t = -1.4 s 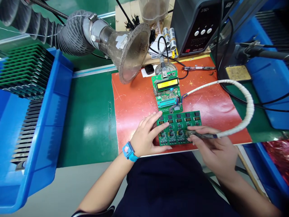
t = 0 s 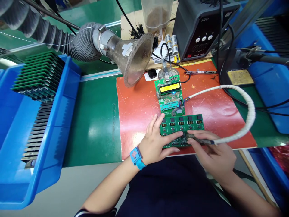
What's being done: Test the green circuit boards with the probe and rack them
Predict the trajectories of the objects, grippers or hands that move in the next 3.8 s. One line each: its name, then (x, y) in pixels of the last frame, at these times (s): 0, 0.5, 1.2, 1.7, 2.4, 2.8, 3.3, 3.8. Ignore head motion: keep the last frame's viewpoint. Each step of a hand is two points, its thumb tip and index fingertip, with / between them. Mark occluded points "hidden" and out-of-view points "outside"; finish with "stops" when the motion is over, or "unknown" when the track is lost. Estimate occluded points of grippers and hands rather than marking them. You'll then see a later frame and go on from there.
test probe with white wrapped cable: (202, 141) (202, 141) (202, 140) (202, 141) (204, 139) (202, 140) (193, 141) (192, 142)
left hand: (178, 149)/(181, 132) (178, 150)/(179, 131) (176, 152)/(172, 134) (178, 154)/(168, 120) unknown
right hand: (190, 141)/(194, 138) (190, 141)/(194, 138) (190, 141)/(194, 138) (191, 142)/(195, 139) (193, 139)/(196, 137) (191, 140)/(196, 138) (183, 142)/(185, 138) (182, 141)/(184, 139)

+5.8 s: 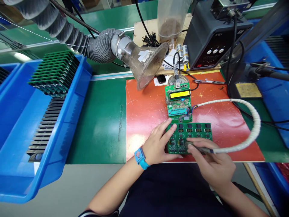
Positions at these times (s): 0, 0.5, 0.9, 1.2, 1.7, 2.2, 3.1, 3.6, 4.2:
test probe with white wrapped cable: (202, 149) (202, 149) (202, 148) (198, 148) (192, 150) stops
left hand: (183, 160)/(177, 125) (183, 161)/(177, 125) (183, 160)/(177, 125) (183, 159)/(177, 125) (181, 156)/(177, 126) stops
right hand: (190, 148)/(193, 146) (190, 148)/(194, 146) (192, 148)/(195, 145) (187, 148)/(190, 145) (181, 147)/(184, 146) (180, 147)/(181, 148) (182, 147)/(182, 147) stops

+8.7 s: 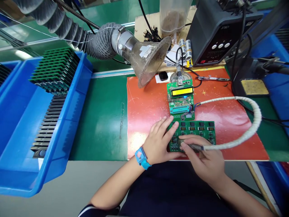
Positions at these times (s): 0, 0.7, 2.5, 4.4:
test probe with white wrapped cable: (193, 146) (251, 147) hidden hidden
green circuit board panel: (192, 136) (177, 131) (142, 118) (142, 118)
left hand: (184, 154)/(180, 123) (172, 156)/(161, 117) unknown
right hand: (185, 144)/(184, 143) (234, 144)/(238, 140) unknown

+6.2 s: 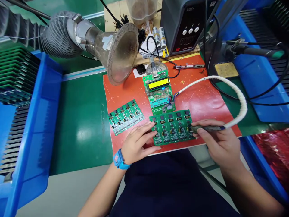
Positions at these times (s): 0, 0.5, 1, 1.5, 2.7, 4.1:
test probe with white wrapped cable: (210, 128) (202, 130) stops
left hand: (160, 148)/(157, 132) (160, 149)/(157, 132) (161, 150)/(157, 133) (163, 150)/(163, 132) (172, 144)/(170, 130) (159, 151)/(155, 135)
right hand: (199, 129)/(199, 125) (191, 131)/(191, 128) (189, 130)/(190, 129) stops

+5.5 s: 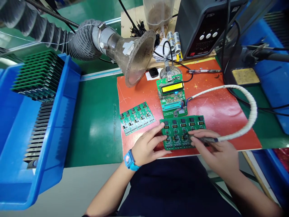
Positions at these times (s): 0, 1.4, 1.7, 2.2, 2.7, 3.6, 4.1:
test probe with white wrapped cable: (205, 139) (206, 139) (206, 139) (205, 140) (205, 140) (196, 141) (194, 142)
right hand: (193, 139)/(194, 137) (194, 139)/(194, 138) (193, 139)/(193, 138) (194, 139)/(193, 139) (195, 139)/(194, 138) (187, 140)/(186, 139) (184, 139)/(183, 139)

